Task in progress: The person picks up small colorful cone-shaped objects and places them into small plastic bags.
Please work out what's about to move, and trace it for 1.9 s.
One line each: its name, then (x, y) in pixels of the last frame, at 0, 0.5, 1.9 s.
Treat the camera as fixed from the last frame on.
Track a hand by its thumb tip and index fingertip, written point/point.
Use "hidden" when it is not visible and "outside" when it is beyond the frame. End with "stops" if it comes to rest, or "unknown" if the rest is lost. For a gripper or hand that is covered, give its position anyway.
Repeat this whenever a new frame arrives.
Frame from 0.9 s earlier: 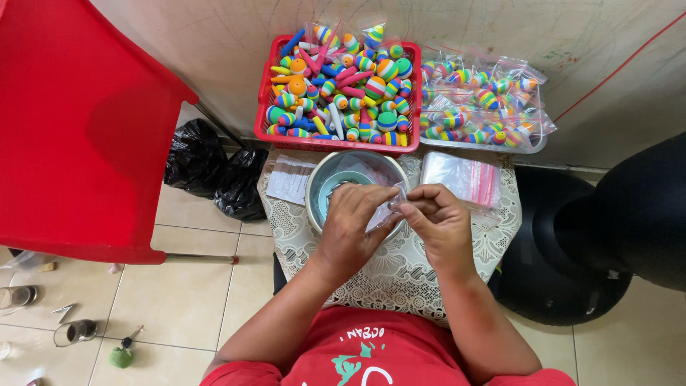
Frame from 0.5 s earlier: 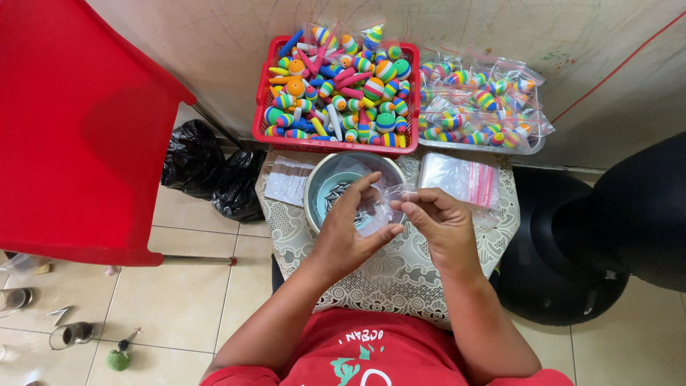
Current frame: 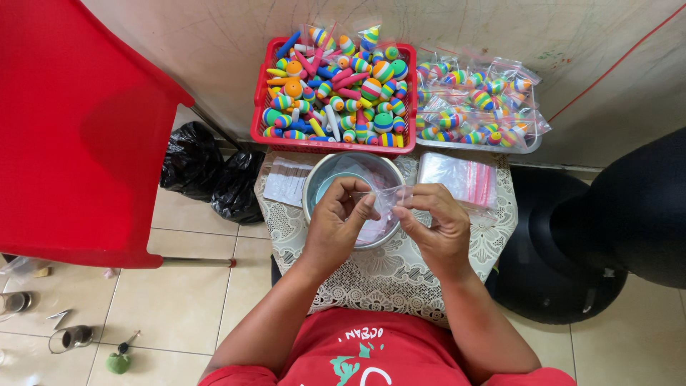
left hand: (371, 197)/(368, 188) (365, 198)/(360, 190) (345, 187)/(349, 190)

